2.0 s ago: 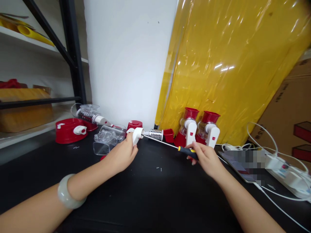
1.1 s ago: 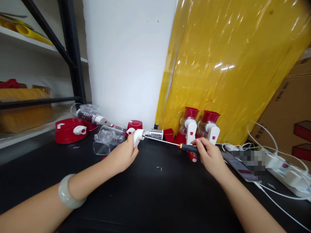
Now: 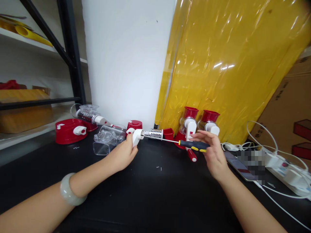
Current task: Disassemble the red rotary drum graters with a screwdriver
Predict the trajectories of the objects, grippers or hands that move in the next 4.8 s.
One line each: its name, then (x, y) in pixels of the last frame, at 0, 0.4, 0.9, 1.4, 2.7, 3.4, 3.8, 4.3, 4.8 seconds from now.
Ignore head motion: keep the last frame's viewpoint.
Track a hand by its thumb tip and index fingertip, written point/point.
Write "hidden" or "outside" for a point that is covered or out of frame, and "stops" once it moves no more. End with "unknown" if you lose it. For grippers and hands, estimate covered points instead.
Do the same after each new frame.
right hand: (208, 148)/(201, 133) (200, 145)/(205, 133) (201, 145)/(205, 135) unknown

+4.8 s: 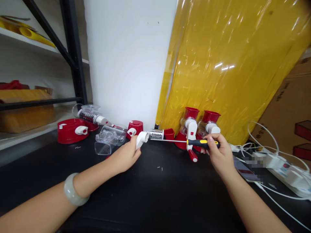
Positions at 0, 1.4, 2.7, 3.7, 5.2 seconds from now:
black and yellow screwdriver: (189, 142) (194, 145) (172, 165) (154, 149) (154, 149)
white crank handle with red grip: (140, 140) (144, 142) (145, 146) (159, 161) (159, 162)
left hand: (139, 148)/(139, 143) (141, 149)/(149, 133) (142, 152)/(146, 136) (151, 168)/(161, 153) (152, 168)/(161, 154)
right hand: (207, 137)/(206, 139) (214, 138)/(212, 142) (179, 172)/(174, 166) (167, 162)/(164, 163) (167, 163)/(167, 168)

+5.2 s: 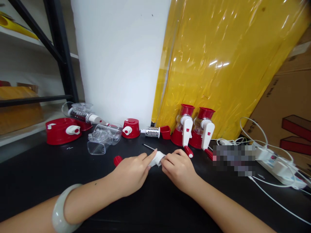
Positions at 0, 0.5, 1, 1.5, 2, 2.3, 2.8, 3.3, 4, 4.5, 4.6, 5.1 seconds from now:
black and yellow screwdriver: (150, 148) (150, 148) (150, 148) (150, 148) (169, 157) (170, 152) (176, 148) stops
white crank handle with red grip: (155, 160) (154, 160) (151, 157) (145, 149) (142, 144) (133, 135) (130, 134) (133, 136) stops
left hand: (148, 166)/(157, 152) (147, 165)/(154, 151) (145, 162)/(152, 151) (139, 152)/(145, 143) (137, 149)/(141, 139) (132, 141)/(131, 134) (129, 141)/(128, 132) (132, 142)/(131, 134) (132, 143)/(132, 135) stops
right hand: (163, 160)/(163, 165) (164, 160)/(162, 165) (162, 159)/(160, 159) (165, 170)/(167, 170) (171, 161)/(173, 161) (173, 156)/(174, 157) (179, 153)/(179, 150) (181, 152)/(180, 148) stops

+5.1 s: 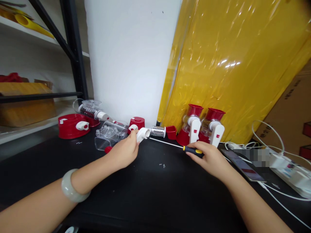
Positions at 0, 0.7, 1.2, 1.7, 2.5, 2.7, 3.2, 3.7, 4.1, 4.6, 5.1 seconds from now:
black and yellow screwdriver: (186, 149) (186, 151) (186, 149) (189, 146) (188, 143) (187, 140) stops
left hand: (139, 142)/(139, 134) (139, 144)/(139, 134) (140, 144)/(140, 136) (140, 143)/(140, 134) (140, 142)/(138, 132) (139, 139)/(137, 129) stops
right hand: (189, 153)/(187, 149) (188, 154)/(187, 154) (188, 152)/(188, 151) (209, 135)/(199, 144) (207, 139)/(203, 143) (204, 143)/(206, 140) (200, 140)/(199, 139) (207, 137)/(198, 138) (200, 145)/(206, 136) stops

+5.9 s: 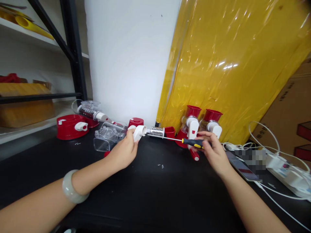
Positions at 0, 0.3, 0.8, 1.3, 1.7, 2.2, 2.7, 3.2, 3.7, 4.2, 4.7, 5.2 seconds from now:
black and yellow screwdriver: (185, 141) (185, 139) (185, 140) (185, 139) (185, 142) (186, 142) (187, 141) (188, 140) stops
white crank handle with red grip: (138, 133) (137, 134) (138, 134) (138, 134) (138, 134) (139, 135) (139, 135) (140, 136) (140, 137) (142, 137) (143, 139) (143, 140)
left hand: (137, 141)/(136, 132) (137, 141)/(135, 132) (138, 141)/(136, 132) (138, 141)/(136, 132) (138, 141)/(137, 132) (138, 142)/(137, 133) (139, 142)/(138, 134) (139, 143)/(139, 134) (140, 144)/(140, 135) (141, 145)/(141, 136) (141, 146)/(142, 138) (142, 148)/(143, 140)
right hand: (201, 140)/(199, 136) (199, 142)/(200, 138) (201, 142)/(202, 137) (200, 141)/(201, 137) (203, 138)/(198, 139) (204, 137)/(199, 139) (203, 138)/(200, 139) (201, 138)/(202, 137) (203, 137)/(204, 137) stops

